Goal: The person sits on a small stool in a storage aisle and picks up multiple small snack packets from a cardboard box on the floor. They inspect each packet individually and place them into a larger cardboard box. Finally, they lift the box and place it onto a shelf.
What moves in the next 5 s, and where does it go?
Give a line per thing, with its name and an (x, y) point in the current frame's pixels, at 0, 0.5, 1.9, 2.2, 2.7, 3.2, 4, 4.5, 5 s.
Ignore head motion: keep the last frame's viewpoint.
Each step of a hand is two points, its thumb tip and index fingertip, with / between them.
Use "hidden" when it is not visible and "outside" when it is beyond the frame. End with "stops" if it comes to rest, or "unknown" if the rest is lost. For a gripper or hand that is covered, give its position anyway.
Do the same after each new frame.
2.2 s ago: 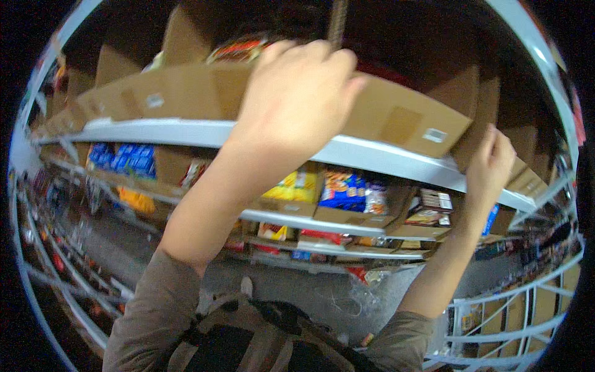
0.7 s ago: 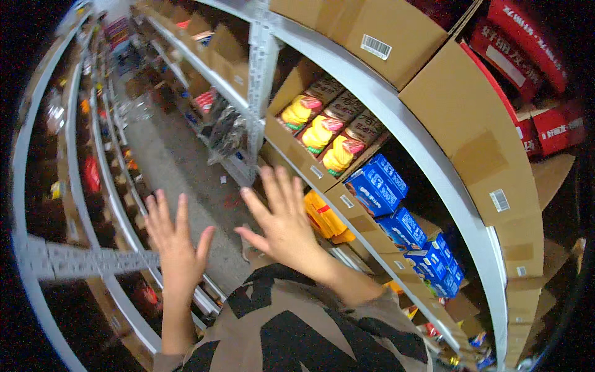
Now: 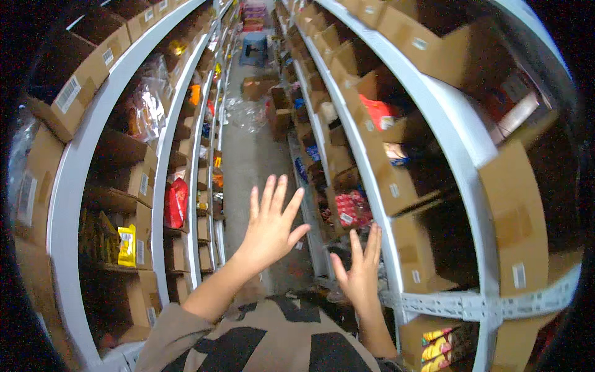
clear snack packet with orange label: hidden hidden hidden (250, 89) (250, 89) (250, 89) (252, 97) (254, 108) (251, 89)
left hand: (306, 228)/(300, 189) (278, 136)/(274, 111) (245, 78)/(240, 78) (237, 73)/(231, 74) (232, 70)/(227, 73) (240, 76)/(236, 80) (254, 98)/(249, 102) (253, 109)/(250, 115) (250, 97)/(247, 100)
right hand: (335, 257)/(354, 230) (313, 164)/(329, 146) (286, 75)/(292, 73) (281, 63)/(285, 62) (276, 48)/(279, 49) (279, 54)/(282, 56) (270, 70)/(275, 72) unknown

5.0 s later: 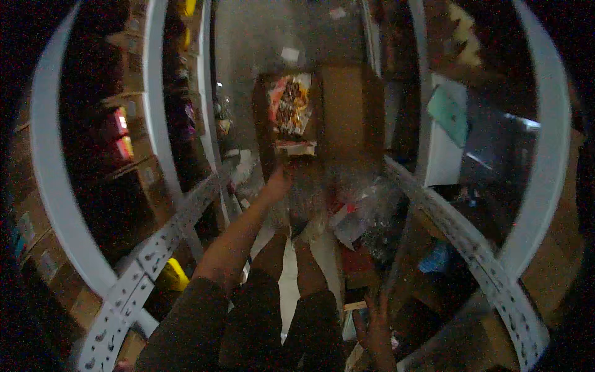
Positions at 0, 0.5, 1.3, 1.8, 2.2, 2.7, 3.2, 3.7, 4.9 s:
left hand: (291, 175)/(285, 169) (247, 235)/(245, 222) (195, 297)/(189, 266) (264, 142)/(252, 131) (224, 86)/(237, 69) (330, 137)/(343, 69) (377, 18)/(394, 26) (425, 7)/(460, 63) outside/(493, 28)
right hand: (355, 315)/(367, 295) (372, 348)/(388, 327) (432, 369)/(453, 341) outside/(461, 342) outside outside/(410, 355) (405, 337)/(389, 334) outside (126, 108)/(135, 227)

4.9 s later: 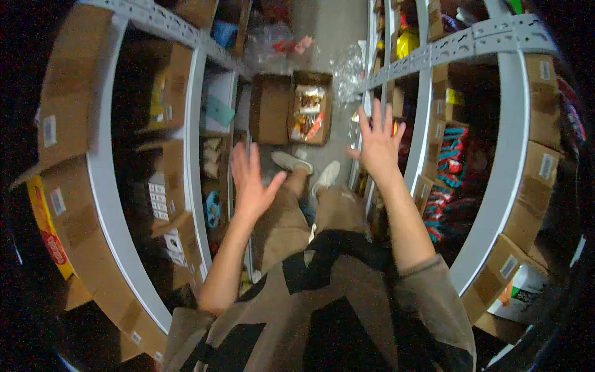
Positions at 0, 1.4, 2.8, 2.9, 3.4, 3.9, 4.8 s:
left hand: (282, 173)/(252, 143) (264, 141)/(293, 135) (304, 160)/(287, 132) (304, 160)/(287, 131) (254, 134)/(292, 124) (309, 162)/(292, 130) (255, 138)/(290, 122)
right hand: (351, 145)/(364, 108) (361, 157)/(335, 140) (316, 160)/(334, 142) (315, 160)/(333, 142) unknown

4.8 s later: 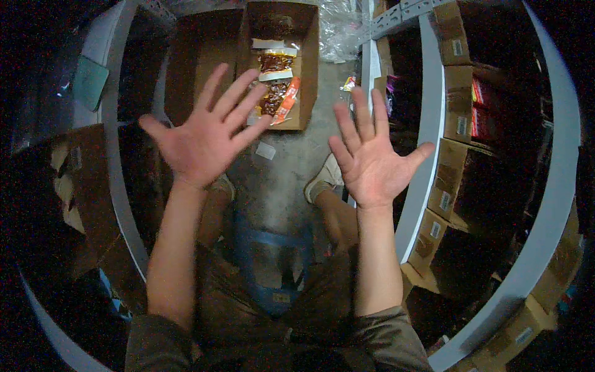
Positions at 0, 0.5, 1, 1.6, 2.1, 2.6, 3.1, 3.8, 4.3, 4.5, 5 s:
clear snack packet with orange label: (273, 99) (273, 99) (273, 99) (273, 99) (273, 99) (273, 99) (270, 97) (291, 98) (285, 154) (286, 175) (305, 151)
left hand: (134, 115)/(232, 71) (179, 117)/(238, 76) (279, 157)/(247, 103) (314, 163)/(299, 106) (315, 177)/(297, 124) (288, 146)/(275, 130) (287, 126)/(281, 121) (273, 115)/(269, 102) (255, 136)/(274, 112) (262, 148)/(270, 145) (266, 135)/(265, 140)
right hand: (434, 148)/(377, 87) (309, 144)/(348, 106) unknown

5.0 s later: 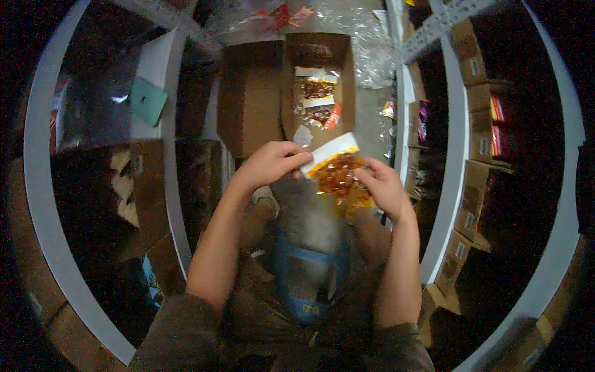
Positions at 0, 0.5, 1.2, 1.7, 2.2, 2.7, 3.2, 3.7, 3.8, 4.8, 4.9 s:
clear snack packet with orange label: (340, 174) (342, 158) (338, 155) (351, 177) (346, 170) (346, 174) (347, 169) (351, 184) (351, 184) (249, 121) (247, 119)
left hand: (307, 160)/(307, 164) (301, 127)/(298, 121) (324, 141)/(333, 143) (334, 165)/(342, 167) (330, 149)/(338, 158) (325, 137)/(346, 151) (330, 145)/(333, 155) (332, 155)/(339, 164) (333, 153)/(343, 165) (246, 112)/(240, 115) (239, 116)/(234, 117)
right hand: (355, 172)/(353, 164) (363, 157)/(364, 146) (362, 150)/(360, 146) (389, 144)/(372, 149) (381, 141)/(363, 148) (373, 142)/(351, 140) (387, 141)/(369, 144) (380, 145)/(361, 146) (385, 144)/(366, 144) (363, 153)/(359, 154) (360, 154)/(356, 156)

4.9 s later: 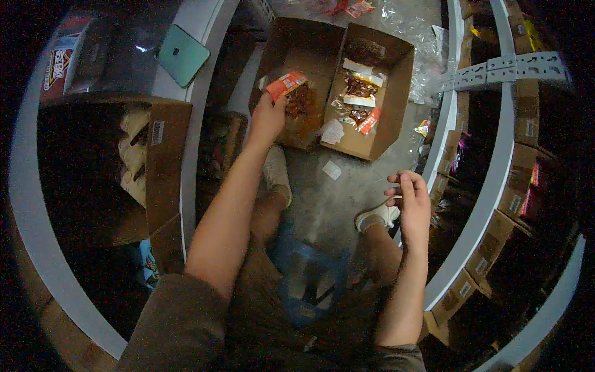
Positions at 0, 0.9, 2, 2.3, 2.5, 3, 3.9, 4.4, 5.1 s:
clear snack packet with orange label: (295, 102) (303, 112) (296, 111) stops
clear snack packet with orange label: (364, 90) (364, 90) (364, 90) (378, 100) (391, 137) (382, 156) (392, 180) (392, 183) (356, 155)
left hand: (282, 95)/(275, 94) (295, 115)/(296, 99) (344, 115)/(344, 106) (363, 100)/(367, 94) (361, 127)/(367, 123) (373, 138)/(380, 134) (383, 155)/(383, 163) (386, 153)/(385, 167) (384, 154)/(380, 171)
right hand: (405, 175)/(398, 174) (394, 200)/(392, 198) (393, 201)/(394, 199) (412, 188)/(413, 183) (404, 181)/(423, 164) (393, 190)/(386, 183) (437, 179)/(424, 173) (441, 179)/(424, 176) (438, 183)/(412, 168)

